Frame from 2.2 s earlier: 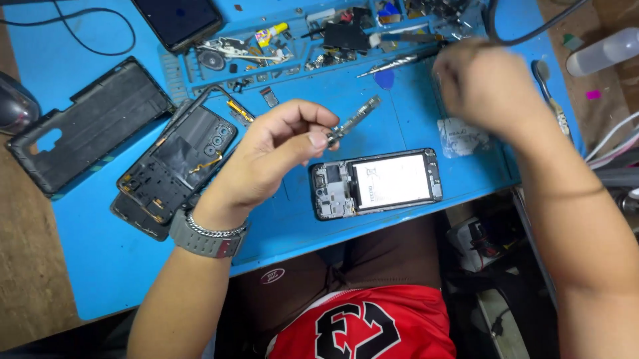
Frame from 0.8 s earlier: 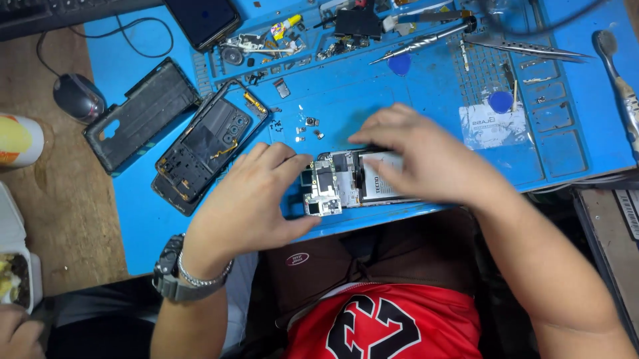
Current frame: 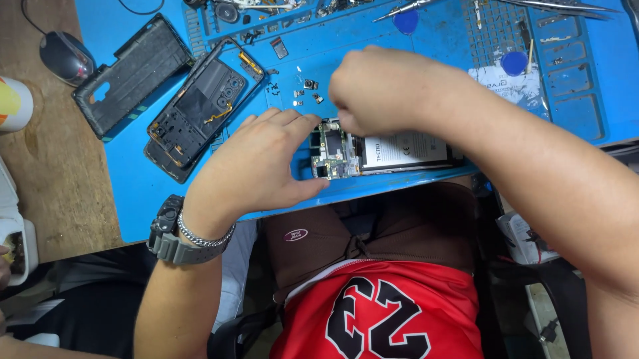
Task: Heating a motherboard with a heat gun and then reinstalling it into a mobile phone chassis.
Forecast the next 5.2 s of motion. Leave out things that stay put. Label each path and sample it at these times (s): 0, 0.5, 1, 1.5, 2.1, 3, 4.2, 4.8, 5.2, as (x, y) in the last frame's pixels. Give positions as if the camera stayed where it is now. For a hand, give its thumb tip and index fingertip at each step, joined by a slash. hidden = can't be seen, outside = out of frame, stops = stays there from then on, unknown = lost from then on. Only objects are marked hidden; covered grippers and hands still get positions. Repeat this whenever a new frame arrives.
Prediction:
open phone chassis with battery: (387, 150) (390, 146) (388, 146) (370, 147) (363, 143) (363, 141) (356, 136) stops
left hand: (325, 186)/(319, 119) (330, 184)/(325, 116) (331, 185)/(325, 114) (332, 182)/(325, 123) (333, 191)/(321, 135) (329, 183)/(322, 124) (332, 183)/(318, 130) stops
right hand: (356, 110)/(374, 113) (372, 105)/(367, 99) (369, 139)/(346, 113) (372, 165)/(345, 141) (365, 167)/(350, 144) (372, 164)/(350, 145) (371, 177)/(345, 154) (365, 167)/(341, 148) (368, 169)/(342, 146)

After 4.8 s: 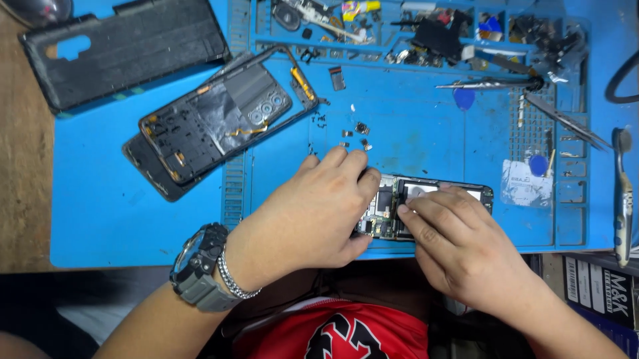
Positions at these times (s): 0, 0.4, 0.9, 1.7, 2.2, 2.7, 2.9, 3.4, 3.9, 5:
green phone motherboard: (380, 207) (384, 207) (386, 209) (383, 206) (382, 204) (384, 213) (385, 215) (378, 210) (369, 212) (366, 215)
open phone chassis with battery: (421, 206) (423, 206) (424, 202) (430, 212) (428, 210) (437, 220) (431, 219) (419, 210) (415, 214) (407, 209)
left hand: (372, 242)/(369, 181) (372, 242)/(370, 183) (370, 239)/(369, 184) (366, 243)/(374, 178) (368, 243)/(372, 172) (371, 247)/(387, 184) (375, 252)/(380, 193) (367, 247)/(373, 195) (364, 247)/(377, 196) (355, 239)/(378, 199)
right hand: (416, 236)/(398, 211) (416, 236)/(397, 208) (412, 234)/(395, 208) (528, 251)/(536, 210) (556, 274)/(565, 236) (471, 281)/(465, 262) (436, 236)/(419, 216) (420, 220)/(395, 202) (412, 223)/(394, 208) (498, 249)/(509, 249)

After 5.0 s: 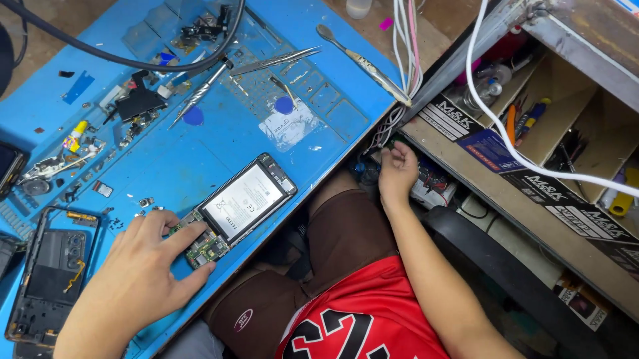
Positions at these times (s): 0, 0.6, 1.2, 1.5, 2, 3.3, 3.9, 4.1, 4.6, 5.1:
green phone motherboard: (203, 244) (202, 244) (203, 241) (201, 240) (202, 238) (192, 221) stops
white charging cable: (384, 138) (383, 149) (441, 161) (441, 152) (419, 143) (362, 180) (328, 147) (319, 151) (299, 165) (296, 164)
left hand: (208, 267)/(204, 226) (209, 268)/(203, 228) (210, 266)/(205, 227) (210, 263)/(204, 224) (207, 260)/(198, 214) (204, 249)/(186, 196) (200, 251)/(183, 196) stops
right hand: (386, 150)/(396, 142) (374, 160)/(371, 165) (454, 162)/(441, 148) (444, 158)/(441, 139) (421, 148)/(415, 134) (365, 180)/(355, 170) (323, 156)/(334, 150) (316, 155)/(318, 151) (305, 161)/(305, 159) (301, 163)/(302, 161)

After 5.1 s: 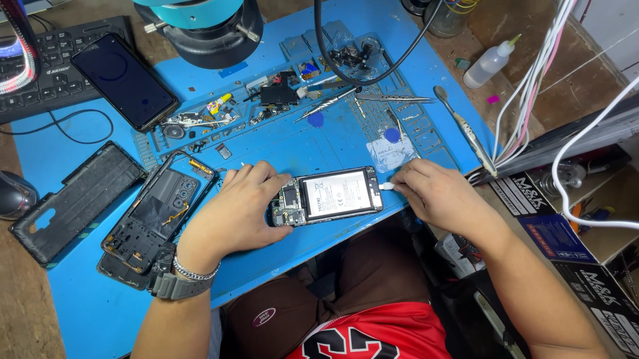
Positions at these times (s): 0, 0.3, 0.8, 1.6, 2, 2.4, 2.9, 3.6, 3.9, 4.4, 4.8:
open phone chassis with battery: (327, 196) (327, 194) (326, 197) (325, 197) (326, 196) (327, 198) (327, 199) (328, 185) (329, 181) (325, 170) (321, 173)
white charging cable: (390, 185) (391, 185) (390, 186) (387, 186) (386, 186) (385, 187) (411, 184) (462, 179) (462, 180) hidden hidden
left hand: (287, 232)/(285, 181) (284, 232)/(286, 178) (284, 232)/(281, 179) (287, 234)/(280, 181) (287, 231)/(287, 183) (286, 233)/(287, 180) (292, 225)/(292, 186) (278, 180)/(287, 196) (278, 173)/(275, 198) (277, 162)/(257, 192) (269, 159)/(257, 189)
right hand: (396, 186)/(397, 184) (397, 185)/(397, 185) (395, 186)/(396, 186) (392, 188)/(392, 182) (393, 190)/(387, 179) (391, 192)/(384, 184) (386, 212)/(370, 189) (385, 179)/(369, 169) (386, 173)/(368, 166) (383, 157)/(367, 155) (381, 153)/(379, 170)

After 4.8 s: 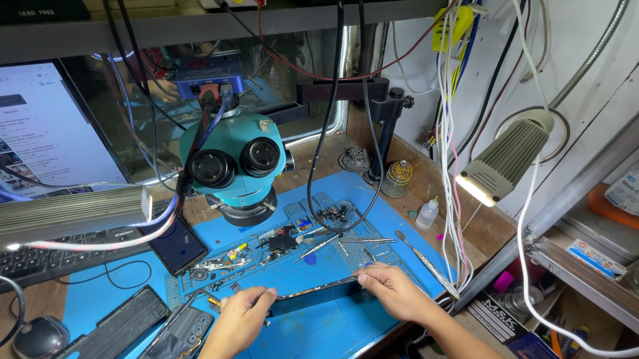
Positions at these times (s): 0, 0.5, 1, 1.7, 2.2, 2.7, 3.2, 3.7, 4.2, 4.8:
left hand: (275, 287)/(263, 314) (272, 282)/(261, 312) (273, 282)/(261, 311) (271, 281)/(267, 309) (269, 282)/(269, 311) (269, 281)/(271, 310) stops
right hand: (358, 275)/(360, 290) (355, 270)/(378, 284) (355, 270)/(378, 282) (359, 269)/(355, 278) (357, 265)/(351, 271) stops

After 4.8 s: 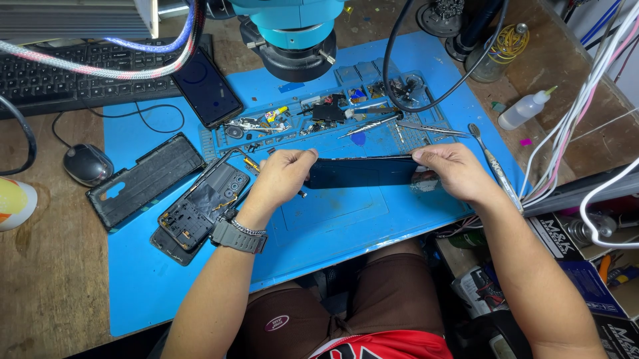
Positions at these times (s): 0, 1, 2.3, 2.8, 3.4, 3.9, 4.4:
open phone chassis with battery: (360, 173) (361, 172) (361, 174) (362, 173) (366, 176) (361, 196) (368, 196)
white charging cable: hidden hidden (432, 172) (429, 172) (425, 175) (423, 199) (437, 204)
left hand: (313, 151)/(314, 179) (313, 152)/(313, 180) (315, 154)/(313, 177) (317, 153)/(314, 178) (317, 161)/(320, 173) (325, 197)/(318, 173) (332, 214)/(323, 170)
right hand: (417, 151)/(405, 159) (418, 151)/(406, 159) (428, 172)/(421, 168) (420, 169)/(416, 169) (417, 174)/(418, 185) (418, 203)/(416, 198) (427, 207)/(423, 199)

